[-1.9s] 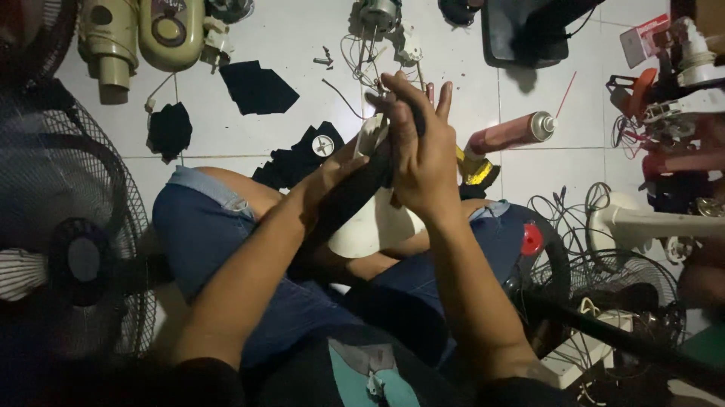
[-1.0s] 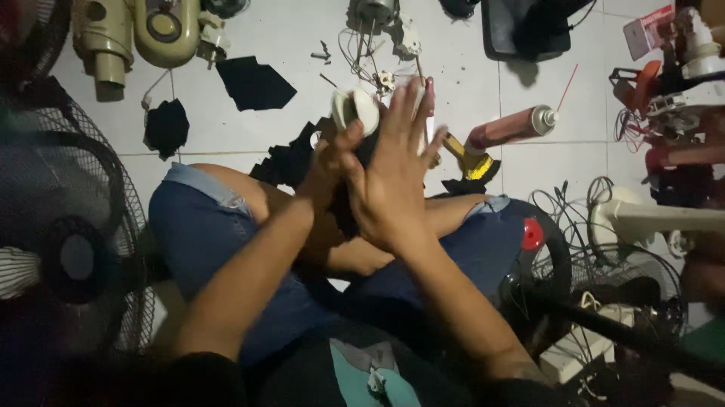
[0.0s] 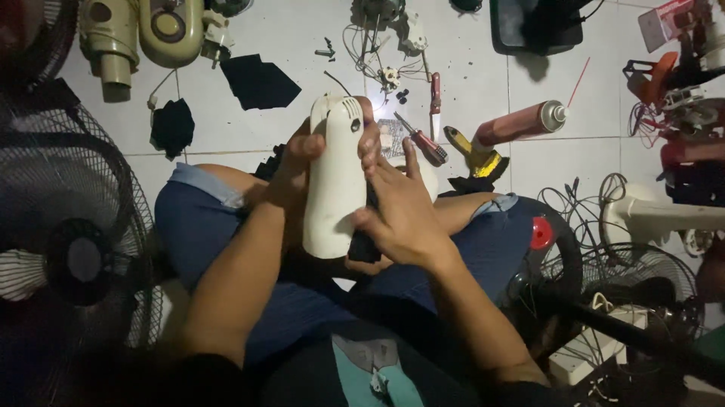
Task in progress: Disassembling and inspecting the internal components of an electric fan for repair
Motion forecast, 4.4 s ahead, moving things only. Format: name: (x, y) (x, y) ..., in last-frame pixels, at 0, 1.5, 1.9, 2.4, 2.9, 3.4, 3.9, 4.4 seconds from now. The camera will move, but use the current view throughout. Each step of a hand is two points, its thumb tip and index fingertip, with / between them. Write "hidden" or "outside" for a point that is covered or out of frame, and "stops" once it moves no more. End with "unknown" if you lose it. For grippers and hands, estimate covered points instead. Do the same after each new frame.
white plastic fan neck housing: (338, 198) (371, 147) (371, 137) (378, 147) (381, 155) (383, 169) (390, 165) (397, 161)
black wiping cloth: (365, 232) (379, 198) (356, 193) (432, 154) (452, 170) (474, 170) (425, 167) (451, 159)
left hand: (328, 147)/(375, 115) (352, 104)/(352, 89) (355, 112)/(352, 92) (350, 112)/(352, 96) (349, 121)/(351, 90) (375, 161)/(372, 117) (396, 200)/(400, 160) (389, 212)/(398, 161)
right hand: (343, 221)/(356, 160) (397, 154)/(411, 109) (372, 155)/(393, 108) (467, 106)/(494, 64) (487, 107)/(503, 66) (449, 128)/(457, 146) (417, 117)/(407, 131) (443, 116)/(424, 107)

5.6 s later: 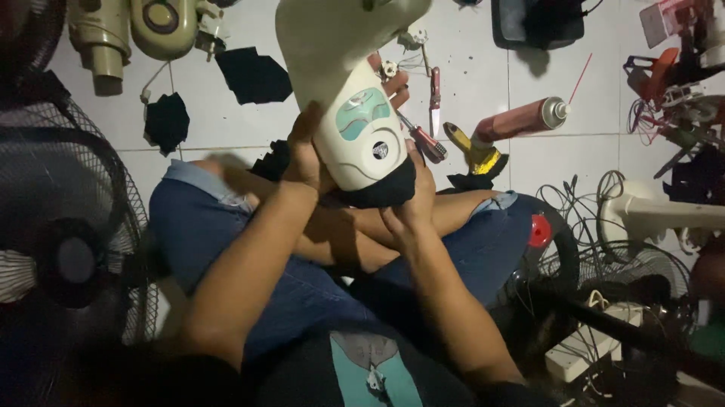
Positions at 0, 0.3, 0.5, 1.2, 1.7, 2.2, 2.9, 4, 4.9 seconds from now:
white plastic fan neck housing: (340, 79) (327, 87) (329, 84) (329, 84) (330, 84) (323, 80) (325, 87) (394, 135) (400, 158)
black wiping cloth: (387, 189) (456, 150) (422, 168) (360, 144) (379, 143) (377, 191) (399, 148) (423, 149) (475, 145)
left hand: (313, 107)/(338, 90) (296, 100)/(357, 63) (296, 101)/(363, 63) (312, 95)/(344, 81) (316, 81)/(343, 71) (309, 99)/(326, 76) (295, 95)/(331, 63) (374, 134)/(399, 142) (378, 145)/(405, 166)
right hand: (408, 143)/(392, 137) (450, 144)/(457, 133) (436, 166)/(444, 141) (363, 153)/(358, 144) (392, 134)/(378, 138) (377, 158)/(373, 157) (392, 165)/(398, 126) (428, 128)/(417, 120) (544, 70)/(506, 79)

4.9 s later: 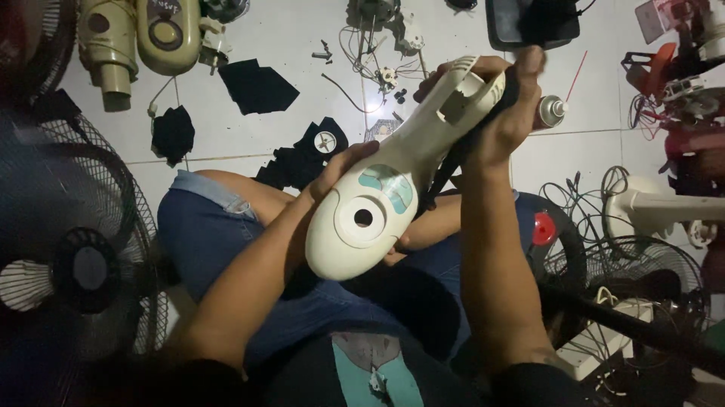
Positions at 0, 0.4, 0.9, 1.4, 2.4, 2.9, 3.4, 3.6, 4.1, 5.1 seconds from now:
white plastic fan neck housing: (399, 158) (400, 147) (390, 132) (386, 125) (331, 90) (375, 106) (407, 122) (396, 127) (343, 143) (339, 155)
black wiping cloth: (470, 141) (495, 131) (483, 116) (555, 142) (430, 179) stops
black fabric scrap: (294, 161) (294, 161) (294, 161) (294, 161) (294, 161) (294, 161) (332, 158) (333, 157) (308, 176) (308, 176)
left hand: (376, 146)/(404, 166) (377, 145)/(400, 159) (376, 146)/(401, 170) (359, 132)/(398, 151) (309, 77)/(349, 64) (377, 102)/(366, 111) (333, 151)/(326, 131) (324, 142)/(317, 127) (288, 78)/(300, 71) (333, 99)/(324, 86)
right hand: (535, 66)/(499, 77) (561, 70)/(489, 46) (525, 54)/(474, 97) (653, 119)/(594, 94) (406, 165)/(404, 122) (350, 166)/(397, 118) (425, 151)/(388, 132) (434, 153)/(377, 135) (388, 155)/(342, 146) (361, 163)/(351, 164)

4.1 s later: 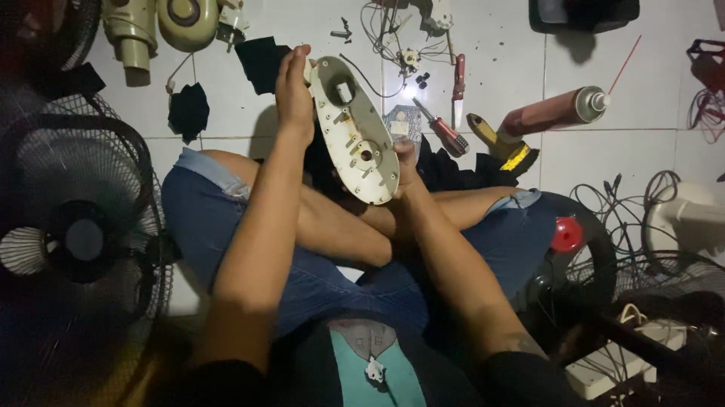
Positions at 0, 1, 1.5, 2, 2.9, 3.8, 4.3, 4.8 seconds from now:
white plastic fan neck housing: (351, 127) (349, 139) (361, 125) (345, 127) (345, 124) (339, 130) (338, 135) (344, 142)
fan switch with wires: (410, 57) (410, 57) (410, 57) (410, 57) (417, 52) (446, 6) (582, 55) hidden
left hand: (296, 54)/(311, 48) (340, 78)/(333, 63) (311, 52)/(331, 53) (353, 78)/(352, 81) (354, 80)/(355, 84) (354, 79)/(349, 84) (362, 87)/(351, 85) (359, 94)/(353, 79)
right hand: (397, 142)/(351, 129) (374, 148)/(364, 149) (375, 145)/(381, 123) (391, 117)/(385, 104) (419, 56)/(417, 51) (449, 19)/outside (577, 64)/(605, 32) unknown

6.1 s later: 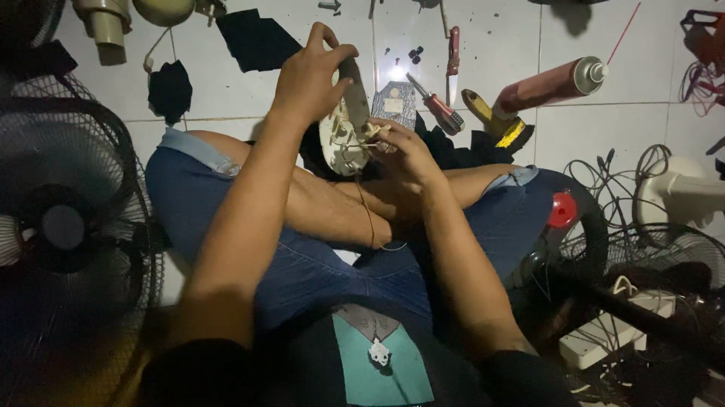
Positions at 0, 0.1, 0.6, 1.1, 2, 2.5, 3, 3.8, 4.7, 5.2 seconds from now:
white plastic fan neck housing: (346, 119) (345, 118) (349, 98) (349, 98) (349, 98) (349, 98) (349, 98) (350, 110) (344, 117) (350, 115)
black fabric scrap: (312, 149) (312, 149) (312, 149) (312, 149) (312, 149) (312, 149) (312, 149) (312, 149) (309, 128) (318, 159)
fan switch with wires: (374, 132) (374, 133) (384, 129) (385, 122) (404, 109) (409, 110) (396, 119) (387, 144) (366, 152) (413, 173)
left hand: (349, 80)/(351, 53) (350, 82)/(353, 56) (368, 131)/(365, 122) (374, 130)/(368, 128) (371, 120)/(374, 116) (380, 131)/(374, 142) (373, 155)/(371, 164) (352, 117)/(368, 101) (306, 77)/(290, 70) (354, 120)/(346, 117)
right hand: (379, 132)/(368, 122) (382, 132)/(370, 122) (382, 132)/(381, 120) (412, 129)/(384, 114) (397, 113)/(403, 103) (406, 115)/(408, 113) (393, 118)/(395, 119) (389, 156)/(379, 142) (372, 154)/(370, 146) (417, 171)/(401, 172)

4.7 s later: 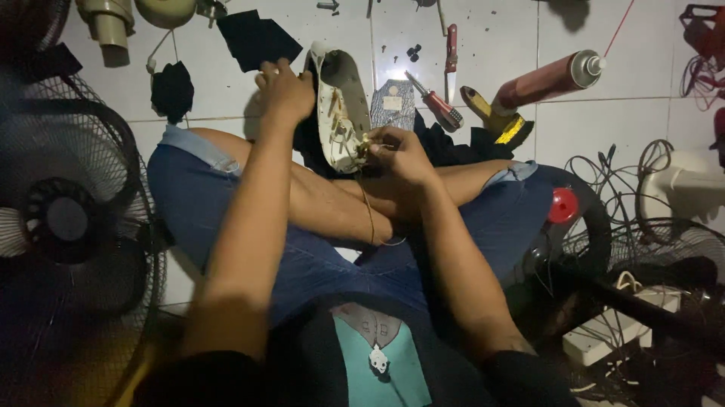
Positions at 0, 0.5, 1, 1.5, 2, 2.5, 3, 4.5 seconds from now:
white plastic fan neck housing: (342, 113) (348, 110) (355, 61) (340, 42) (340, 44) (344, 53) (344, 54) (350, 57)
black fabric scrap: (308, 124) (315, 153) stops
fan switch with wires: (365, 147) (410, 165) (398, 164) (455, 283) (370, 113) (395, 121) (377, 142) (376, 125)
left hand: (305, 74)/(289, 68) (352, 115)/(344, 112) (337, 96)/(334, 84) (330, 93)/(328, 83) (330, 66)/(312, 13) (328, 64)/(305, 11) (331, 64)/(316, 11) (327, 61)/(309, 18)
right hand: (371, 149)/(368, 141) (414, 162)/(399, 165) (410, 162)/(396, 151) (460, 274)/(443, 258) (381, 114)/(381, 105) (410, 122)/(406, 116) (387, 141)/(384, 131) (390, 126)/(389, 115)

